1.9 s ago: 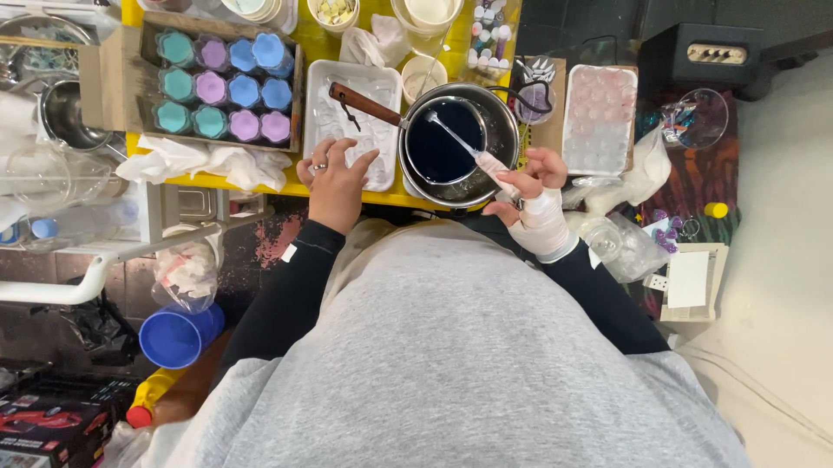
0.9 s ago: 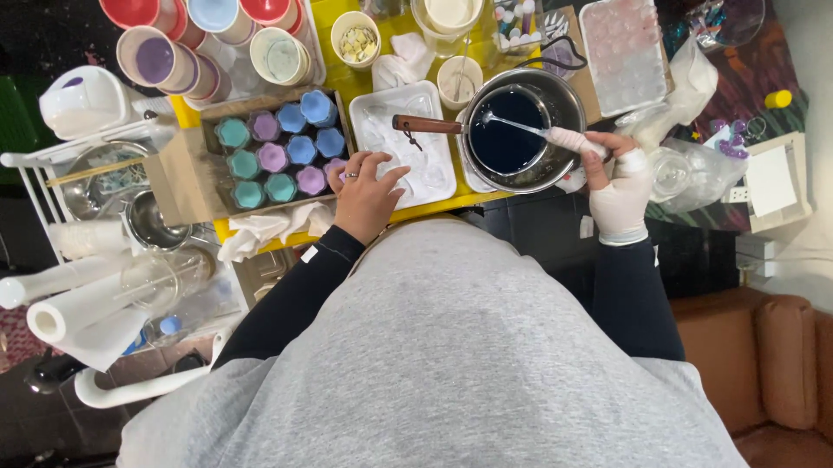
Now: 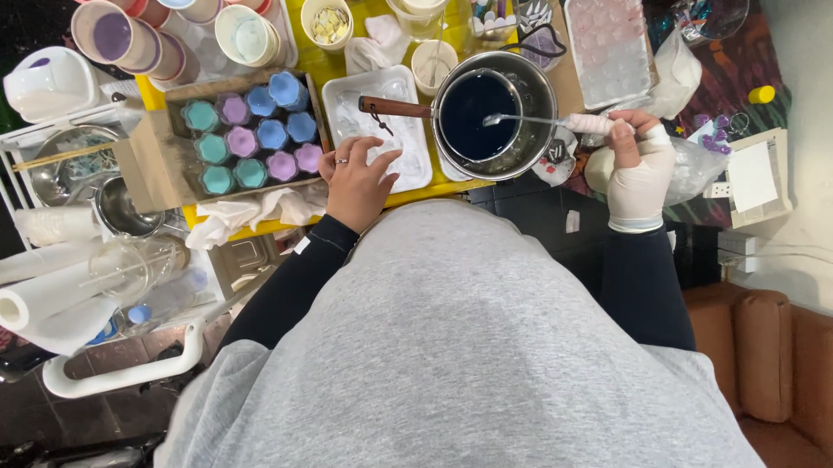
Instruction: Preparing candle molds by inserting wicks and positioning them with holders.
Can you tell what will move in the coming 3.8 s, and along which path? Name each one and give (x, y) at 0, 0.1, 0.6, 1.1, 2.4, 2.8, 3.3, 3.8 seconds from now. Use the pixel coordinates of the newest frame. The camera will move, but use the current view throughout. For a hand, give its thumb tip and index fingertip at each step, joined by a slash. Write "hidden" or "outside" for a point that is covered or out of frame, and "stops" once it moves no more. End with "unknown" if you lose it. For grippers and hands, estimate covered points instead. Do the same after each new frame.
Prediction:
pink-handled metal stirrer: (565, 122) (564, 122) (559, 117) (559, 112) (568, 113) (576, 105) (582, 7) outside
right hand: (619, 124)/(615, 117) (621, 122)/(612, 119) (618, 113)/(612, 112) (618, 108)/(612, 107) (627, 107)/(620, 107) (637, 102)/(625, 107) outside outside

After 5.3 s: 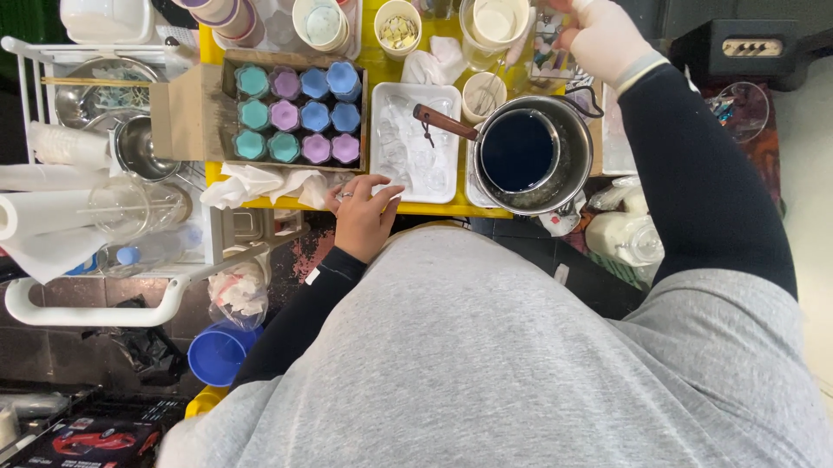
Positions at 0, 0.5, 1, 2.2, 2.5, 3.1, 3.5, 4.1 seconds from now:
small yellow wick sticker: hidden hidden hidden (434, 133) (421, 176) (435, 208) (446, 229) hidden
left hand: (394, 201)/(400, 192) (407, 141)/(410, 135) (445, 29)/(446, 32) (420, 142)/(421, 137) (424, 192)/(421, 188) (428, 218)/(435, 221) (443, 232)/(437, 232) (428, 182)/(439, 187)
right hand: (564, 39)/(547, 4) (595, 146)/(588, 113) (526, 260)/(515, 236) (476, 180)/(483, 129) (431, 208)/(425, 168) (461, 219)/(450, 202) (480, 193)/(481, 179) (441, 241)/(432, 236)

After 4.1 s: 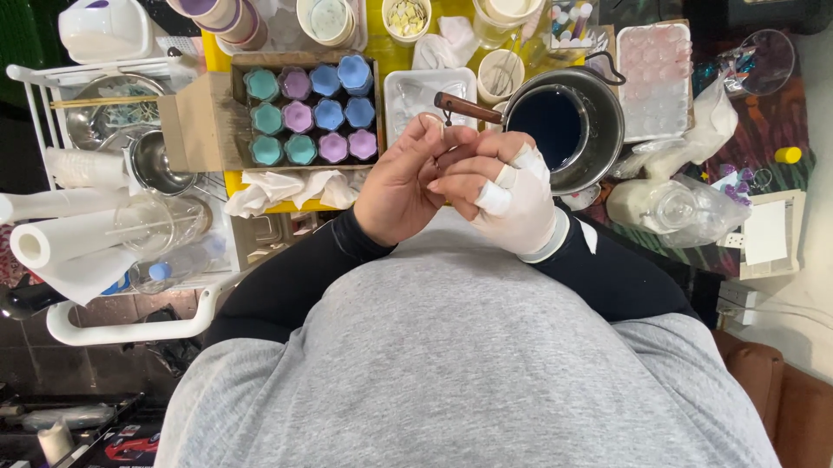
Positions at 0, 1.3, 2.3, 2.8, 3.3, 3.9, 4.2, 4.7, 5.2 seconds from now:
small yellow wick sticker: hidden (456, 170) (427, 172) (424, 163) (418, 170) hidden hidden hidden hidden
left hand: (430, 130)/(442, 134) (457, 176)/(443, 176) (405, 131)/(415, 149) (397, 123)/(416, 136) (398, 126)/(404, 152) (415, 175)/(415, 156) (411, 174)/(405, 146) (408, 180)/(402, 154) (421, 207)/(424, 170)
right hand: (448, 191)/(437, 183) (475, 155)/(476, 161) (497, 175)/(504, 177) (444, 214)/(453, 202) (467, 195)/(471, 188) (485, 180)/(486, 180) (485, 188)/(485, 186) (485, 184)/(485, 183) (443, 212)/(445, 205)

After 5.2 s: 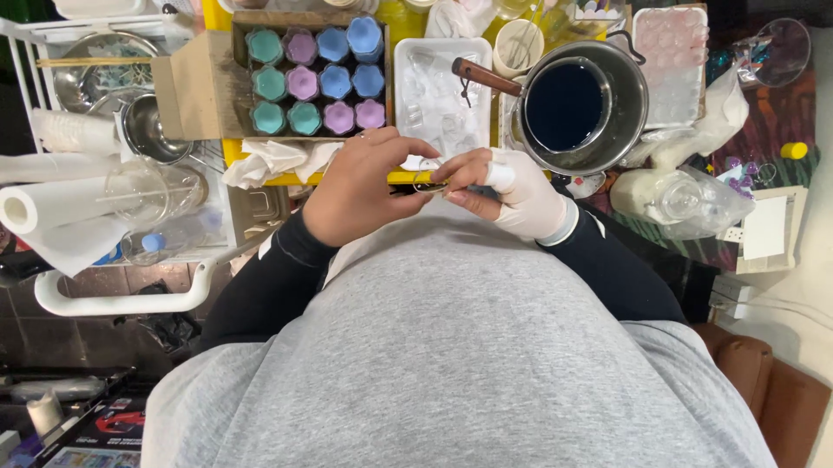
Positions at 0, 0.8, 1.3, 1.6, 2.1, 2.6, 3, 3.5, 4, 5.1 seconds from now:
small clear plastic candle mold: (427, 190) (449, 202) (453, 204) (453, 203) (457, 203) (451, 183) (448, 186) (451, 187) (444, 155) (437, 135)
left hand: (427, 196)/(432, 157) (451, 240)/(460, 179) (453, 242)/(463, 182) (453, 239)/(460, 179) (458, 240)/(467, 182) (454, 225)/(463, 165) (455, 224)/(461, 166) (453, 224)/(466, 167) (440, 183)/(457, 146) (417, 107)/(460, 142)
right hand: (450, 203)/(452, 195) (464, 212)/(463, 201) (464, 215)/(464, 204) (464, 216)/(468, 203) (464, 225)/(470, 202) (478, 195)/(483, 181) (462, 193)/(469, 186) (465, 199)/(460, 190) (472, 180)/(485, 169) (531, 141)/(538, 132)

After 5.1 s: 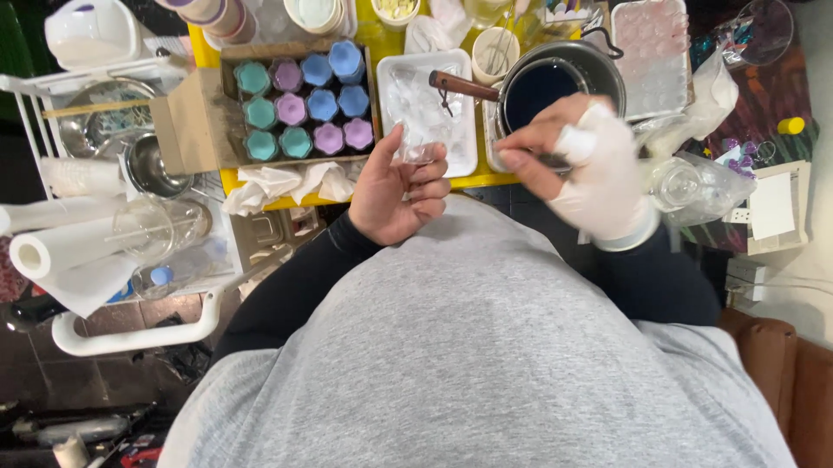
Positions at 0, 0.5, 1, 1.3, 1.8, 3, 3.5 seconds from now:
small clear plastic candle mold: (416, 152) (398, 148) (400, 143) (403, 145) (405, 150) (398, 149) (394, 148)
left hand: (395, 126)/(440, 156) (381, 120)/(420, 152) (382, 118)/(422, 151) (386, 117)/(426, 151) (387, 123)/(426, 155) (382, 123)/(421, 156) (376, 124)/(416, 155)

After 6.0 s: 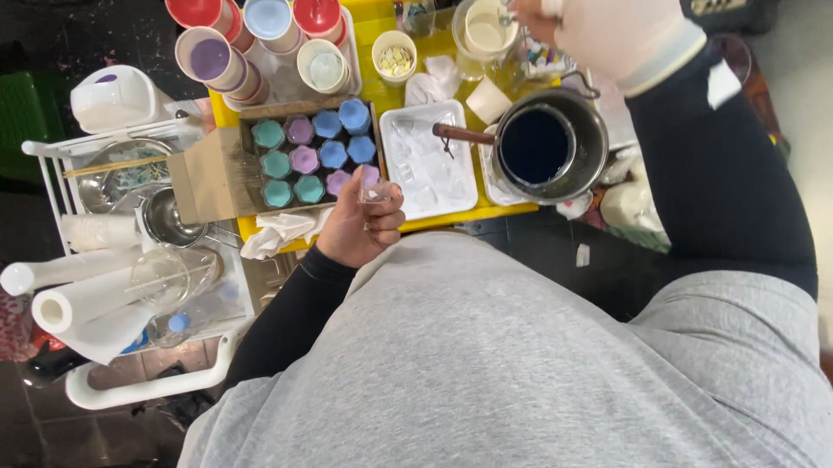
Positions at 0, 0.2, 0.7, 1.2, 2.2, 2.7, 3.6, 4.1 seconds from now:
small clear plastic candle mold: (374, 192) (374, 185) (378, 189) (376, 197) (404, 167) (407, 155) (449, 233) (451, 229)
small metal wick holder: (505, 16) (481, 86) (441, 202) (441, 193) (421, 221) (435, 205) (464, 234) (463, 231)
left hand: (357, 167)/(394, 198) (356, 160)/(393, 192) (362, 164)/(394, 195) (360, 173)/(394, 204) (379, 147)/(427, 158) (374, 138)/(428, 143) (444, 262)/(468, 214) (447, 257)/(467, 212)
right hand: (540, 36)/(537, 31) (519, 115)/(511, 105) (451, 216)/(446, 207) (449, 204)/(443, 196) (432, 236)/(438, 232) (440, 212)/(449, 206) (475, 238)/(473, 230) (472, 241)/(472, 228)

